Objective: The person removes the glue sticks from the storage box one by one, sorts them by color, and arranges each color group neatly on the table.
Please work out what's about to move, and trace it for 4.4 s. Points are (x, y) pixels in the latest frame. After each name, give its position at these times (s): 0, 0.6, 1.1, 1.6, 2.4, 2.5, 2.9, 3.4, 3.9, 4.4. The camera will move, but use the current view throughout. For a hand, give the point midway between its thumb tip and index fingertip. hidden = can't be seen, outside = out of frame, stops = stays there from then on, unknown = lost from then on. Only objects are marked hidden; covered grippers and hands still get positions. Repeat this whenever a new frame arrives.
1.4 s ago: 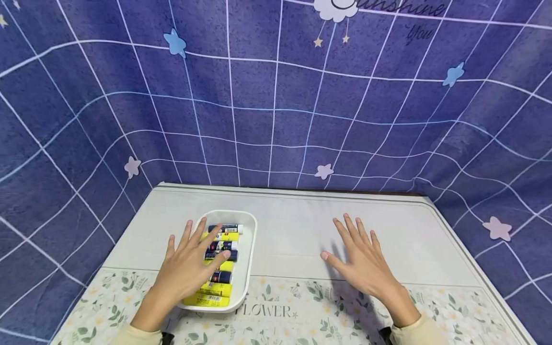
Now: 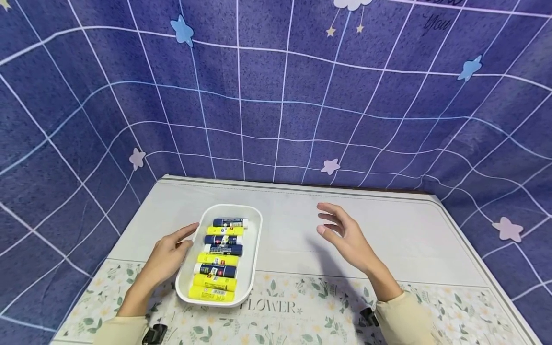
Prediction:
white plastic storage box: (221, 254) (229, 255) (237, 255) stops
navy blue glue stick: (223, 240) (223, 240) (223, 240) (223, 240) (223, 240) (223, 240) (231, 244) (230, 243) (229, 238) (246, 212)
left hand: (188, 229) (196, 235) (204, 235) stops
right hand: (313, 216) (279, 217) (249, 227) (231, 235) (228, 240) (227, 240) (224, 242) (224, 241) (224, 233) (241, 207)

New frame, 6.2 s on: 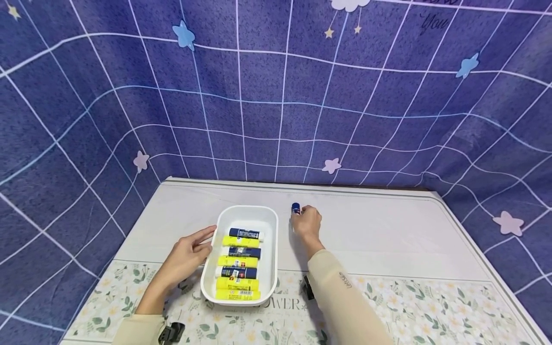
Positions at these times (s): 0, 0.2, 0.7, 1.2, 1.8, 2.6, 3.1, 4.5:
navy blue glue stick: (247, 234) (247, 234) (247, 234) (247, 234) (247, 234) (240, 233) (241, 229) (315, 202)
right hand: (293, 212) (295, 204) (265, 187) (243, 213) (233, 227) (232, 233) (232, 227) (309, 194)

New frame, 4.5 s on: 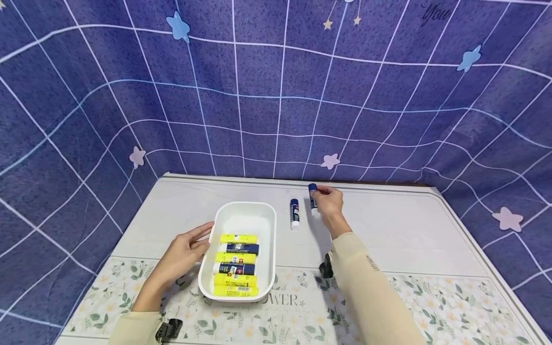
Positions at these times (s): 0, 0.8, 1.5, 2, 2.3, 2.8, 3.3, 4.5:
navy blue glue stick: (314, 198) (318, 213) stops
right hand: (308, 190) (314, 204) (316, 192) (281, 182) (257, 193) (238, 216) (231, 230) (226, 235)

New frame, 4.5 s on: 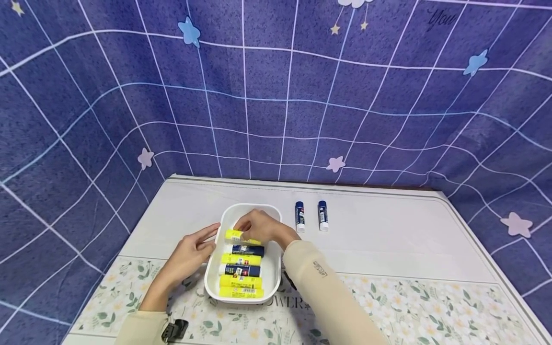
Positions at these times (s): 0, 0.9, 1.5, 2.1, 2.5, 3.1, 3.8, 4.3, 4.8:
yellow glue stick: (242, 238) (257, 216) (279, 214) (298, 229) (302, 250) (303, 259) stops
right hand: (232, 236) (246, 211) (270, 207) (289, 224) (296, 243) (297, 252) (303, 231) (282, 215) (252, 219)

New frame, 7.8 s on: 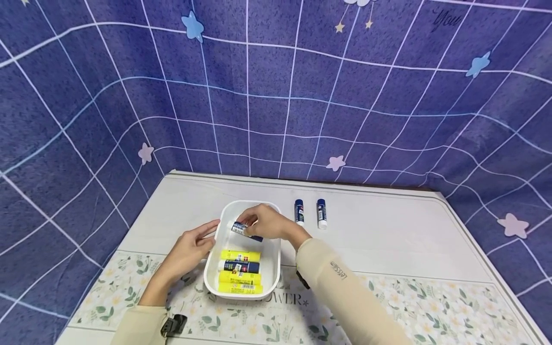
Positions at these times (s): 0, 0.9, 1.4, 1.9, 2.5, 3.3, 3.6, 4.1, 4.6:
navy blue glue stick: (245, 231) (284, 198) (317, 190) (337, 196) (343, 205) (342, 214) stops
right hand: (235, 229) (277, 193) (311, 186) (331, 190) (337, 199) (336, 210) (336, 210) (337, 208) (339, 198)

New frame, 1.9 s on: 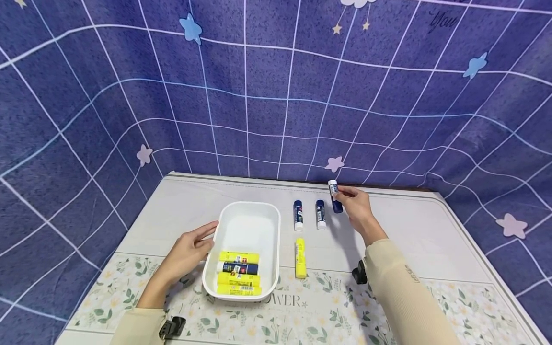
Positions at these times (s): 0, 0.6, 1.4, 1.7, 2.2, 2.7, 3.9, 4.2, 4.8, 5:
navy blue glue stick: (336, 196) (342, 205) (340, 215) stops
right hand: (329, 191) (336, 200) (335, 210) (335, 211) (336, 209) (338, 199) (304, 192) (296, 193) (282, 195) (275, 198)

